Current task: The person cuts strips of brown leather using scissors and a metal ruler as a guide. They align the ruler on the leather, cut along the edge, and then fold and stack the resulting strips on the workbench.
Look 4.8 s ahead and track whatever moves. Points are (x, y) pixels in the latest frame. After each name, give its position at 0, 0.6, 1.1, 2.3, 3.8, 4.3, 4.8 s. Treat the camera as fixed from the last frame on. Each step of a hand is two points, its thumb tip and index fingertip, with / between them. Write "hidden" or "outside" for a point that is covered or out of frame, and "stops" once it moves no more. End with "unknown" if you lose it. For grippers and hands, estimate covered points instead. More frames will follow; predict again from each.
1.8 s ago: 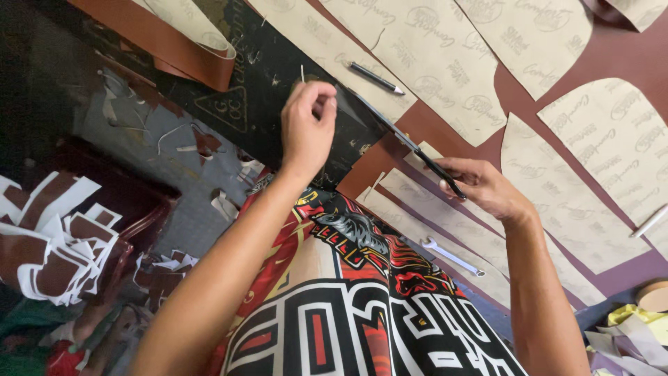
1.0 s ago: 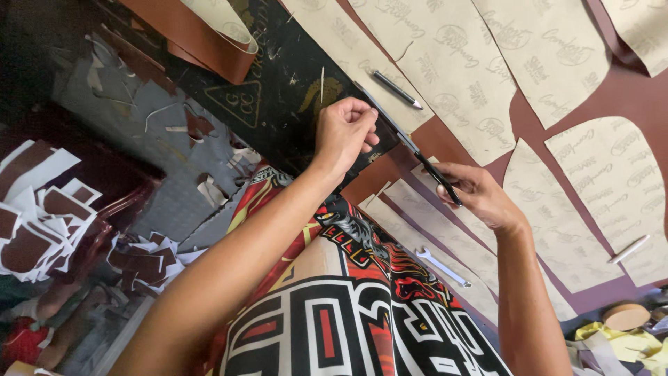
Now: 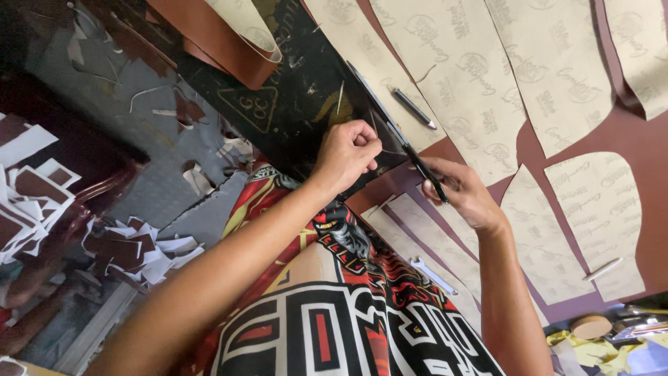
large black scissors: (400, 139) (396, 128) (386, 107) (363, 91) (352, 80) (338, 67) (368, 121)
thin beige trimming sliver: (390, 153) (382, 159) (337, 135) (323, 79) stops
left hand: (379, 143)/(376, 148) (370, 154)/(364, 158) (329, 122)/(324, 127) outside unknown
right hand: (424, 186)/(412, 167) (420, 175)/(409, 159) (409, 159)/(399, 145) (384, 143)/(377, 126) (368, 127)/(364, 118) (359, 116)/(352, 108) (413, 158)/(393, 136)

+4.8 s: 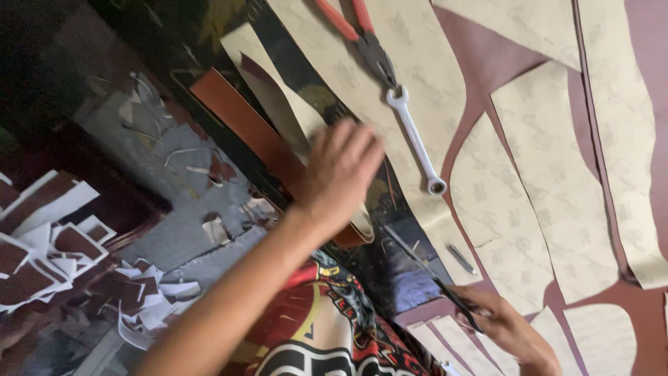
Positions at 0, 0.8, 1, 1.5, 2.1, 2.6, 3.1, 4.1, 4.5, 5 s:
large black scissors: (428, 269) (493, 272) (509, 325) (517, 353) (482, 350) (469, 344) (479, 342) (500, 319) (502, 317) (499, 307)
left hand: (369, 158)/(378, 143) (443, 225)/(459, 212) (452, 274)/(479, 256) (449, 286)/(482, 264) (458, 277)/(479, 243) (463, 279)/(476, 241) (466, 279)/(473, 242) (466, 284)/(475, 247) stops
right hand: (467, 317)/(450, 290) (497, 331)/(476, 306) outside/(482, 349) outside/(489, 368) outside/(467, 375) outside/(448, 368) outside/(460, 368) (520, 367)/(509, 341) (519, 362)/(506, 336) (514, 351)/(501, 331)

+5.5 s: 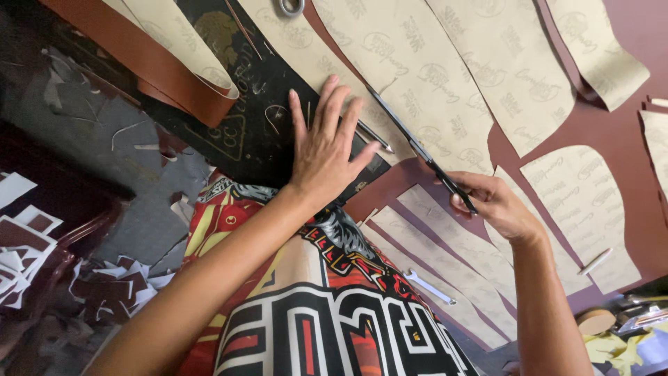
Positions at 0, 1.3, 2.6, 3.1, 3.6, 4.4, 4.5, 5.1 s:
large black scissors: (420, 149) (397, 120) (354, 99) (337, 91) (336, 71) (323, 57) (324, 55) (365, 26)
left hand: (374, 145)/(356, 99) (330, 92)/outside (321, 86)/(261, 9) (276, 19)/(272, 7) (290, 35)/outside (286, 44)/outside (287, 45)/outside (291, 29)/outside
right hand: (450, 200)/(434, 177) (428, 168)/(416, 154) (372, 148)/(364, 140) (348, 142)/(341, 138) (341, 121)/(335, 119) (327, 89)/(319, 108) (331, 87)/(323, 108) (410, 46)/(397, 48)

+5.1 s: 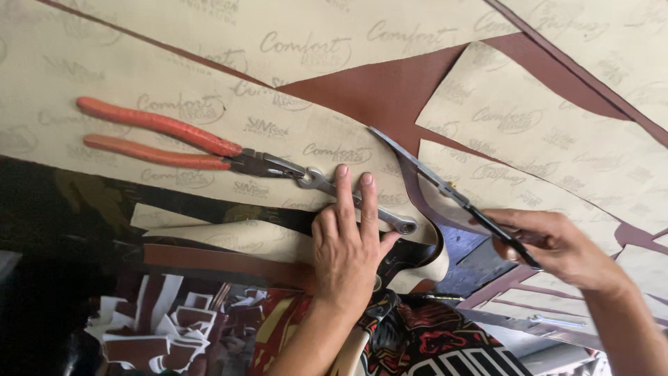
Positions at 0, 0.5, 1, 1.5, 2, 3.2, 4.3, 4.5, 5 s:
large black scissors: (451, 192) (466, 187) (460, 169) (449, 162) (458, 161) (352, 159) (277, 135) (281, 134) (269, 126)
left hand: (396, 238)/(365, 176) (393, 240)/(367, 176) (394, 237)/(368, 175) (358, 203)/(328, 164) (174, 114)/(140, 79) (205, 133)/(177, 104) (207, 151)/(165, 120) stops
right hand: (507, 252)/(483, 216) (526, 249)/(497, 212) (534, 230)/(498, 191) (518, 210)/(486, 174) (526, 209)/(501, 183) (366, 212)/(376, 189) (289, 191)/(314, 173) (289, 186)/(316, 170) (287, 174)/(301, 159)

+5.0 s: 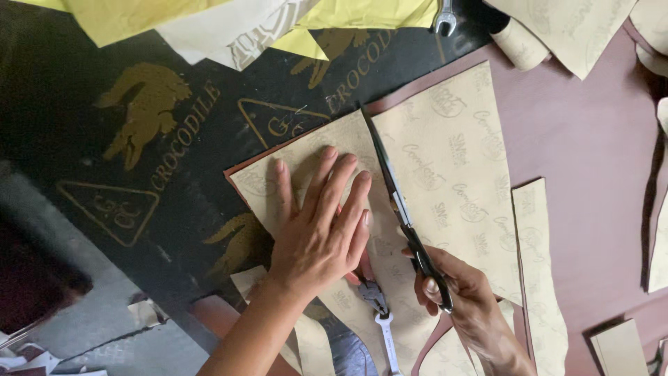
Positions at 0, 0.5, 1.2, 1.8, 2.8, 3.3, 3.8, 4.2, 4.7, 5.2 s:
large black scissors: (403, 214) (507, 332) outside outside outside stops
large grey ratchet wrench: (389, 345) (389, 345) (389, 345) (389, 345) (389, 345) (389, 345) (389, 345) (389, 345) (467, 284) outside
red-handled pliers: (363, 280) (363, 280) (276, 294) outside outside outside stops
beige-backed leather piece with a long narrow tail: (376, 251) (376, 251) (376, 251) (376, 251) (376, 251) (376, 251) (572, 303) outside outside outside
left hand: (365, 212)/(363, 172) (372, 186)/(374, 157) (223, 274)/(221, 255) outside/(454, 370) (446, 374)/(460, 372) (411, 348)/(425, 341) (436, 328)/(468, 320) (458, 368)/(474, 351) (436, 255)/(449, 258) outside
right hand: (424, 276)/(406, 252) outside/(463, 343) outside outside outside unknown

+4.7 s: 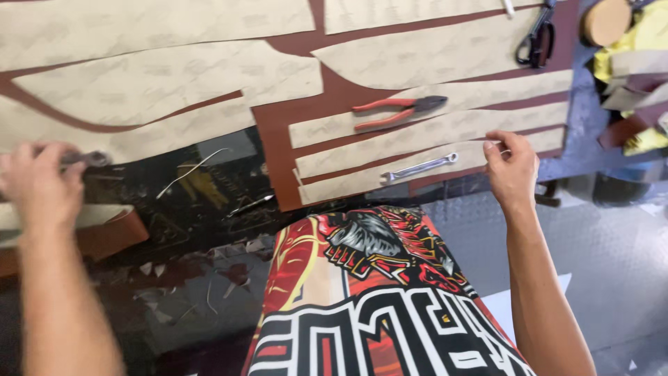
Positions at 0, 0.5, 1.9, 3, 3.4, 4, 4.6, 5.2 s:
large black scissors: (542, 29) (542, 29) (542, 29) (542, 29) (542, 29) (542, 29) (542, 29) outside
black pen with silver tip: (250, 204) (250, 204) (250, 204) (250, 204) (250, 204) (221, 200) outside outside
large grey ratchet wrench: (68, 159) (213, 153) (376, 153) (390, 167) (365, 188) stops
small shiny silver wrench: (420, 168) (402, 166) (506, 154) (522, 169) stops
left hand: (75, 174)/(71, 165) (190, 171)/(193, 153) (318, 164)/(324, 149) (306, 163)/(292, 153) (269, 181)/(265, 183) (213, 206)/(206, 195) outside (370, 162)/(378, 144)
right hand: (484, 146)/(486, 136) (405, 168)/(400, 148) (440, 157)/(437, 143) (375, 158)/(376, 151) (391, 157)/(389, 151) (403, 155)/(402, 146) (427, 127)/(424, 118) outside

